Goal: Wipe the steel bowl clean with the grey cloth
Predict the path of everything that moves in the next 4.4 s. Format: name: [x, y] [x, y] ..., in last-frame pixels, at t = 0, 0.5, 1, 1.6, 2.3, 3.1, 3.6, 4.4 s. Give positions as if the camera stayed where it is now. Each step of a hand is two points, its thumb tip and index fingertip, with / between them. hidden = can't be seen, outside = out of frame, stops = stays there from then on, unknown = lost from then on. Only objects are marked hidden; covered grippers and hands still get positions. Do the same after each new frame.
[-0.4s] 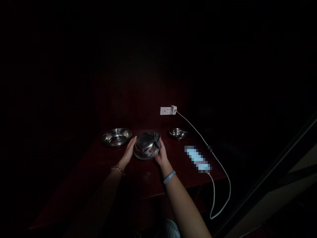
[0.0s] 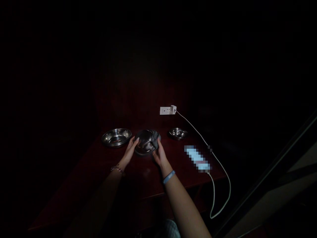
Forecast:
steel bowl: [147, 143] [147, 144] [146, 146] [145, 148] [147, 145] [147, 145] [146, 146] [145, 151]

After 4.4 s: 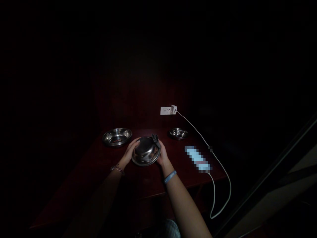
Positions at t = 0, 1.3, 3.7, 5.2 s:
steel bowl: [146, 151] [147, 144] [145, 150] [142, 142]
left hand: [139, 141]/[142, 138] [140, 139]/[141, 139] [136, 137]/[139, 137] [132, 138]/[134, 135]
right hand: [155, 137]/[152, 141] [158, 136]/[153, 137] [156, 136]/[151, 140] [158, 140]/[155, 132]

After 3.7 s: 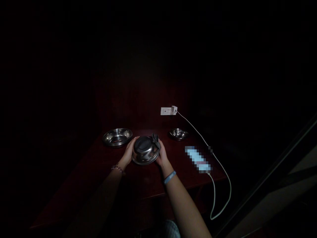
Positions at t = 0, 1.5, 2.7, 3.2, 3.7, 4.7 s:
steel bowl: [146, 150] [142, 142] [145, 145] [145, 146] [143, 144] [144, 143]
grey cloth: [156, 140] [153, 143] [151, 141] [149, 142] [143, 145] [150, 145]
right hand: [156, 137]/[151, 141] [158, 140]/[155, 133] [151, 142]/[151, 134] [148, 144]/[147, 135] [145, 147]/[140, 140] [152, 143]/[148, 136]

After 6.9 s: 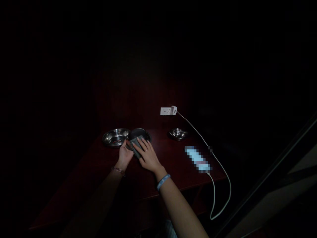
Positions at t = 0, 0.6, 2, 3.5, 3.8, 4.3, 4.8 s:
steel bowl: [139, 140] [146, 141] [144, 140] [150, 146] [151, 146] [151, 145] [148, 143]
grey cloth: [137, 146] [144, 144] [154, 144] [150, 141] [149, 142] [145, 145] [142, 150]
left hand: [127, 140]/[127, 137] [133, 139]/[134, 134] [137, 139]/[139, 136] [140, 139]/[148, 139] [141, 139]/[148, 140] [141, 139]/[146, 138] [138, 137]/[142, 138]
right hand: [140, 156]/[132, 143] [147, 150]/[138, 138] [151, 143]/[152, 141] [150, 146]/[151, 136] [150, 147]/[150, 136] [145, 150]/[145, 138] [145, 152]/[139, 145]

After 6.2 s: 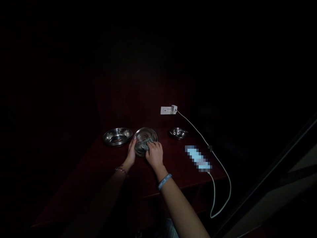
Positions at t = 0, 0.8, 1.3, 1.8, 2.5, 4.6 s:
steel bowl: [146, 141] [139, 139] [138, 138] [139, 139] [140, 139] [142, 139]
grey cloth: [144, 145] [149, 142] [163, 139] [160, 140] [145, 142] [152, 142]
left hand: [136, 136]/[138, 135] [127, 136]/[132, 133] [125, 136]/[132, 133] [126, 136]/[133, 133] [127, 136]/[133, 133] [129, 136]/[134, 133]
right hand: [149, 150]/[145, 143] [154, 144]/[151, 142] [171, 142]/[164, 137] [168, 139]/[161, 132] [144, 151]/[140, 146] [150, 140]/[153, 137]

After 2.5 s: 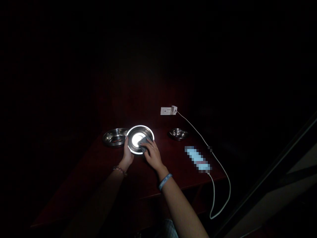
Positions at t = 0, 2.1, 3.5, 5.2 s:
steel bowl: [140, 139] [142, 139] [145, 142] [148, 144]
grey cloth: [145, 142] [152, 142] [154, 145] [158, 145]
left hand: [127, 136]/[133, 133] [129, 136]/[134, 133] [134, 136]/[138, 135] [141, 145]/[141, 140]
right hand: [144, 151]/[140, 146] [150, 140]/[152, 137] [149, 144]/[148, 148] [154, 144]/[154, 144]

